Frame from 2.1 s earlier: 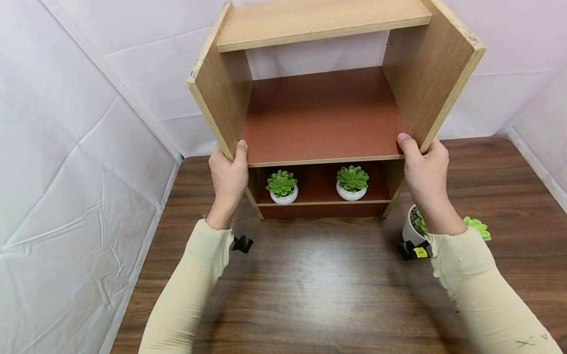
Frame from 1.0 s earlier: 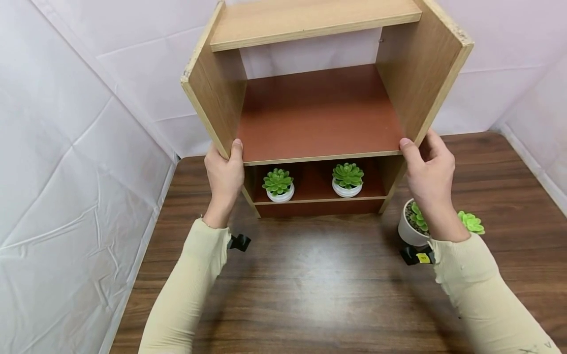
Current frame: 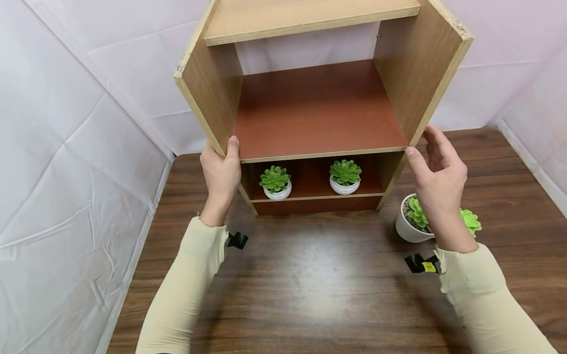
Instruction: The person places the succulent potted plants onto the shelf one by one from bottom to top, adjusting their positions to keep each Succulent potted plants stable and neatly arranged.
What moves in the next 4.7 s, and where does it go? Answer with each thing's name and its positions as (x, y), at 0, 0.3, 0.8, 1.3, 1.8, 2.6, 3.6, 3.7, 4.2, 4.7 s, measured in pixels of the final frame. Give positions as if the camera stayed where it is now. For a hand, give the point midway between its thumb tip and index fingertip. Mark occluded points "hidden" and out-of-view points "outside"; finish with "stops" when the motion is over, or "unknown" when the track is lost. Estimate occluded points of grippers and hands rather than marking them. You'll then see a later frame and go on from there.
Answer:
right hand: (415, 138) (421, 141) (430, 143) (437, 149) (443, 161) (448, 172) (454, 182) (452, 183) (437, 188) (426, 198)

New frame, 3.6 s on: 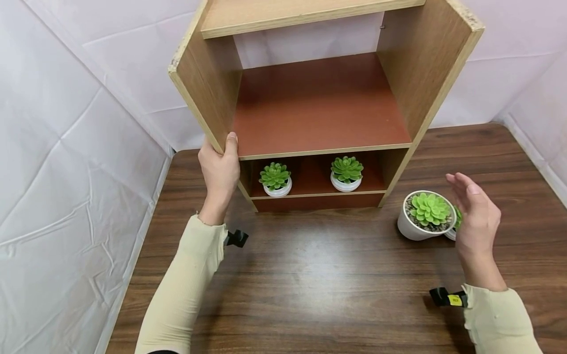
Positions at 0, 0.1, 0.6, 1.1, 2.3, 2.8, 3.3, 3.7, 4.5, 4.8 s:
succulent in large white pot: (426, 215) (426, 215) (426, 215) (426, 215) (418, 216) (413, 218) (411, 218) stops
right hand: (459, 180) (456, 181) (441, 186) (430, 196) (416, 207) (415, 210) (411, 212) (408, 213) (406, 218) (405, 218)

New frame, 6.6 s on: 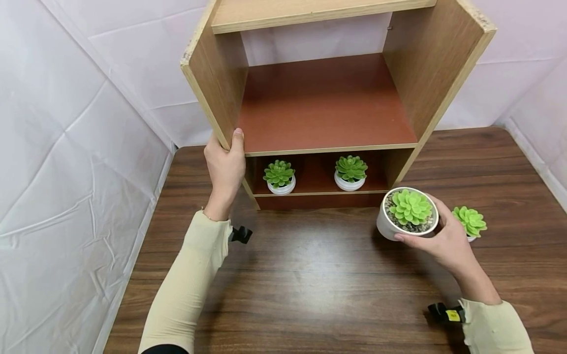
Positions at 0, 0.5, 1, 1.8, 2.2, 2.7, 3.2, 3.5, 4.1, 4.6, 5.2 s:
succulent in large white pot: (408, 213) (410, 209) (411, 208) (403, 209) (391, 211) (386, 209) (381, 206) (380, 204) (374, 197) (367, 192) (365, 189)
right hand: (404, 214) (407, 211) (407, 210) (401, 212) (390, 214) (384, 212) (379, 211) (379, 207) (374, 202) (368, 196) (365, 192)

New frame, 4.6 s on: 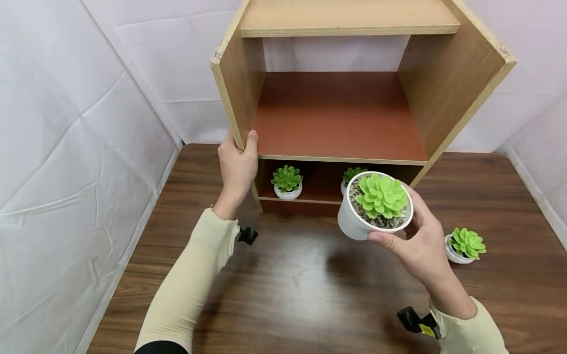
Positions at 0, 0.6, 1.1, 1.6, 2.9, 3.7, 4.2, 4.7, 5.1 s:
succulent in large white pot: (377, 204) (375, 200) (370, 191) (369, 182) (357, 162) (349, 147) (341, 137) (336, 127) (327, 120)
right hand: (377, 208) (375, 203) (371, 195) (370, 186) (358, 164) (348, 149) (341, 138) (335, 128) (327, 121)

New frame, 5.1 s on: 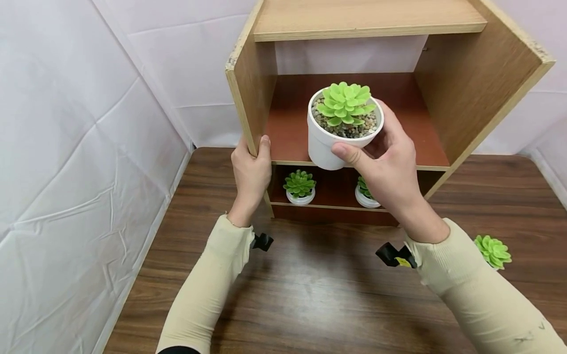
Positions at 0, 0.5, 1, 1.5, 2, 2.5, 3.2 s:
succulent in large white pot: (344, 124) (333, 123) (322, 123) (318, 121) (309, 114) (303, 118) hidden
right hand: (344, 125) (334, 123) (325, 123) (321, 120) (309, 113) (305, 115) unknown

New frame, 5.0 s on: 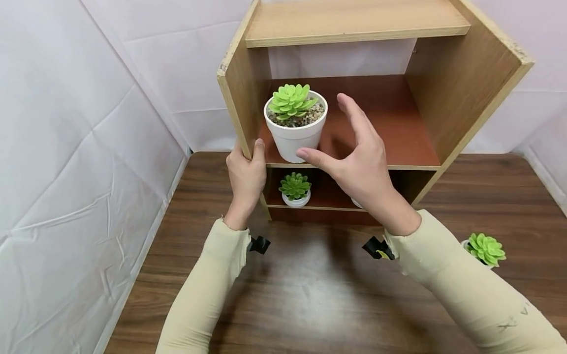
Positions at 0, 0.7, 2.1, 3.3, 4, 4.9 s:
right hand: (320, 127) (350, 143) (408, 173) (450, 187) (476, 201) (486, 214)

